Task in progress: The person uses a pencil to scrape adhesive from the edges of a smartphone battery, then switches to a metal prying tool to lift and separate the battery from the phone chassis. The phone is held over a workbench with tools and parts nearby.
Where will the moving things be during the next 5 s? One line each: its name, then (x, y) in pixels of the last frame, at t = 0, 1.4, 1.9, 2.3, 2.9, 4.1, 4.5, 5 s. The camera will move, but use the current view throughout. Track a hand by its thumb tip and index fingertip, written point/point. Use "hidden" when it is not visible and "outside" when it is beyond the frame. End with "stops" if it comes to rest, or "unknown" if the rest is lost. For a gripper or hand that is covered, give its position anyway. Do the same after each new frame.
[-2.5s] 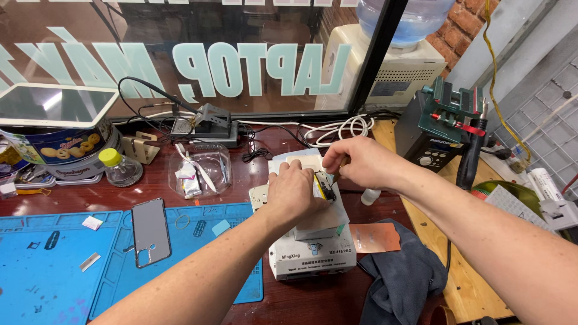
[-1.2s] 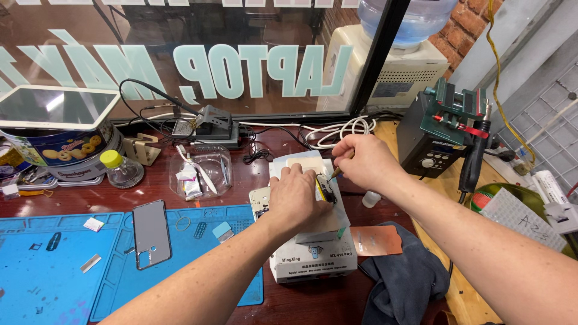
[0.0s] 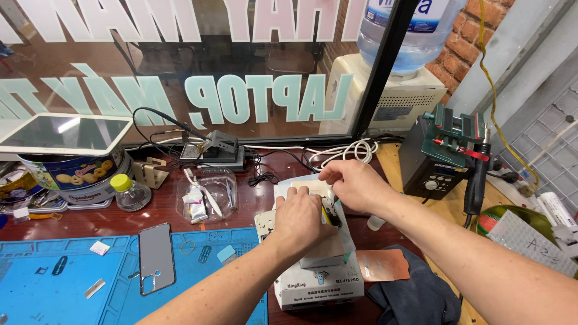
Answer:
thin pencil-like scraping tool: hidden (357, 204) (350, 209) hidden hidden (356, 205) (356, 205) (371, 190)
left hand: (333, 234)/(314, 210) (332, 233)/(313, 210) (330, 237)/(314, 211) (329, 236)/(313, 211) (328, 235)/(313, 209) (331, 235)/(321, 215) (334, 224)/(333, 221) (335, 224)/(332, 222)
right hand: (333, 181)/(324, 178) (354, 198)/(352, 195) (344, 204)/(343, 202) (341, 205)/(343, 202) (335, 207)/(326, 201) (351, 202)/(343, 199) (355, 198)/(349, 191) (372, 180)/(374, 164)

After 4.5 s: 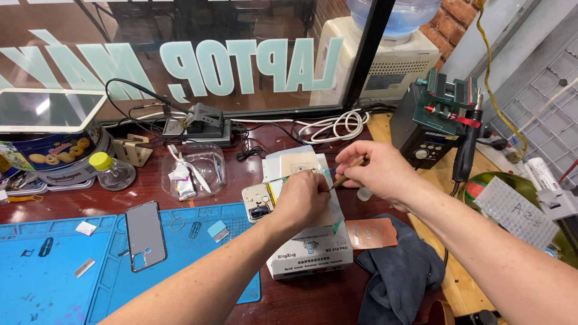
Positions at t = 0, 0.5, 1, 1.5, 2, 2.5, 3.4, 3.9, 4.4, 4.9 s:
opened smartphone with exposed battery: (281, 193) (280, 192) (285, 193) (288, 195) (287, 193) (287, 193) (289, 196) (291, 197) (291, 198) (293, 202)
thin pencil-like scraping tool: (348, 176) (363, 160) (331, 184) (335, 183) (339, 182) (328, 152) (335, 176) (326, 197) stops
left hand: (326, 196)/(325, 193) (326, 195)/(323, 194) (323, 182)/(320, 182) (209, 183)/(211, 185) (206, 212)/(206, 211) (205, 209)/(201, 206) (307, 171)/(309, 169) (308, 152)/(307, 152) (313, 171)/(313, 169) (313, 164)/(308, 157)
right hand: (346, 169)/(340, 162) (364, 149)/(367, 134) (329, 193)/(321, 180) (332, 194)/(325, 183) (327, 173)/(323, 159) (327, 143)/(329, 133) (334, 154)/(331, 149) (321, 179)/(321, 171) stops

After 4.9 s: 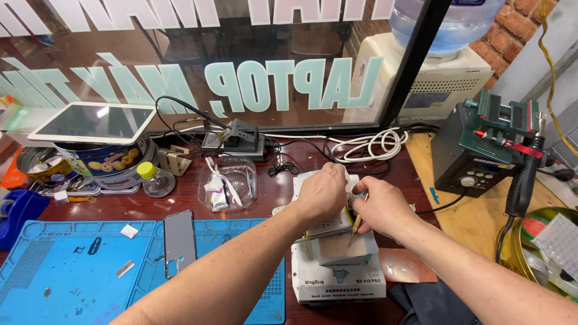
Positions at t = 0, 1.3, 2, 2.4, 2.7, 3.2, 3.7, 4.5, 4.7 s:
opened smartphone with exposed battery: (321, 225) (321, 219) (326, 216) (325, 204) (321, 216) (338, 216) stops
thin pencil-like scraping tool: (359, 219) (380, 201) (398, 241) (400, 243) (400, 235) (224, 226) (255, 251) (269, 274) (269, 274)
left hand: (343, 186)/(339, 178) (275, 212)/(286, 219) (284, 208)/(296, 216) (286, 203)/(294, 208) (292, 207)/(297, 212) (279, 216)/(287, 212) (257, 256)/(257, 251) (242, 162)/(243, 162) (243, 167)/(242, 167)
right hand: (354, 203)/(355, 195) (365, 199)/(366, 204) (371, 201)/(368, 207) (374, 213)/(371, 208) (403, 190)/(392, 190) (274, 164)/(268, 164) (263, 199)/(259, 197) (236, 156)/(233, 159) (233, 160)/(230, 165)

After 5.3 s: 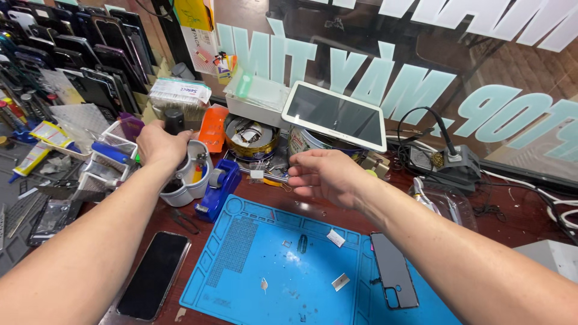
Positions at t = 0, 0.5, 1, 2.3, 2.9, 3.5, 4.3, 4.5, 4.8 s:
opened smartphone with exposed battery: (390, 208) (390, 208) hidden (373, 199) stops
black CJ-2 electric tool with metal tip: (174, 126) (319, 142) (401, 188) (486, 257) (461, 270) (473, 264) (461, 268) (460, 269) (454, 267)
left hand: (188, 133)/(169, 129) (289, 149)/(300, 120) (346, 178)/(351, 147) (348, 193)/(341, 192) (352, 193)/(349, 189) stops
right hand: (297, 158)/(291, 162) (337, 128)/(297, 160) (373, 150)/(364, 165) (413, 213)/(402, 193) (397, 225)/(382, 197) (406, 221)/(395, 194) (397, 225)/(386, 197) (396, 225)/(384, 198) (393, 226)/(380, 196)

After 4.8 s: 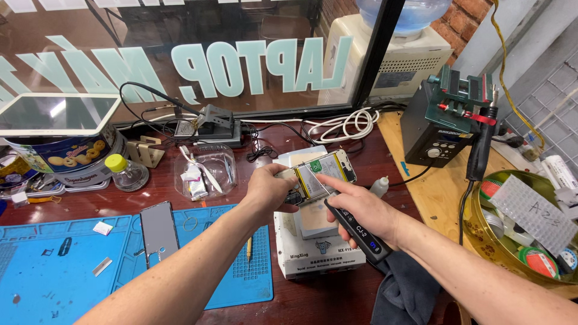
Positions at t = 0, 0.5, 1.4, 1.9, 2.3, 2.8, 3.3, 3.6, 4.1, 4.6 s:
black CJ-2 electric tool with metal tip: (356, 227) (347, 230) (344, 232) (342, 231) (340, 231) (342, 232) (381, 214) stops
right hand: (332, 202)/(321, 176) (324, 203)/(312, 178) (319, 208)/(304, 182) (317, 207)/(303, 180) (316, 209)/(301, 182) (316, 209)/(298, 185) (361, 186)/(353, 164) stops

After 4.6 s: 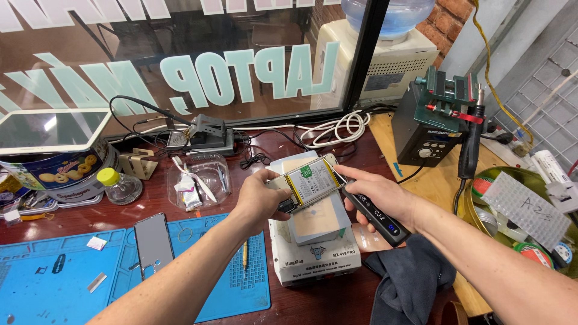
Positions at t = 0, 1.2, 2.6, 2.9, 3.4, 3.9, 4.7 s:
black CJ-2 electric tool with metal tip: (374, 214) (366, 218) (345, 205) (348, 216) (344, 219) stops
left hand: (290, 191)/(285, 181) (291, 190)/(286, 182) (297, 173)/(314, 179) (296, 179)/(302, 177) stops
right hand: (349, 187)/(339, 167) (340, 191)/(331, 171) (316, 193)/(318, 163) (321, 184)/(318, 165) (316, 187)/(315, 163) (313, 188)/(312, 166) (309, 193)/(301, 168)

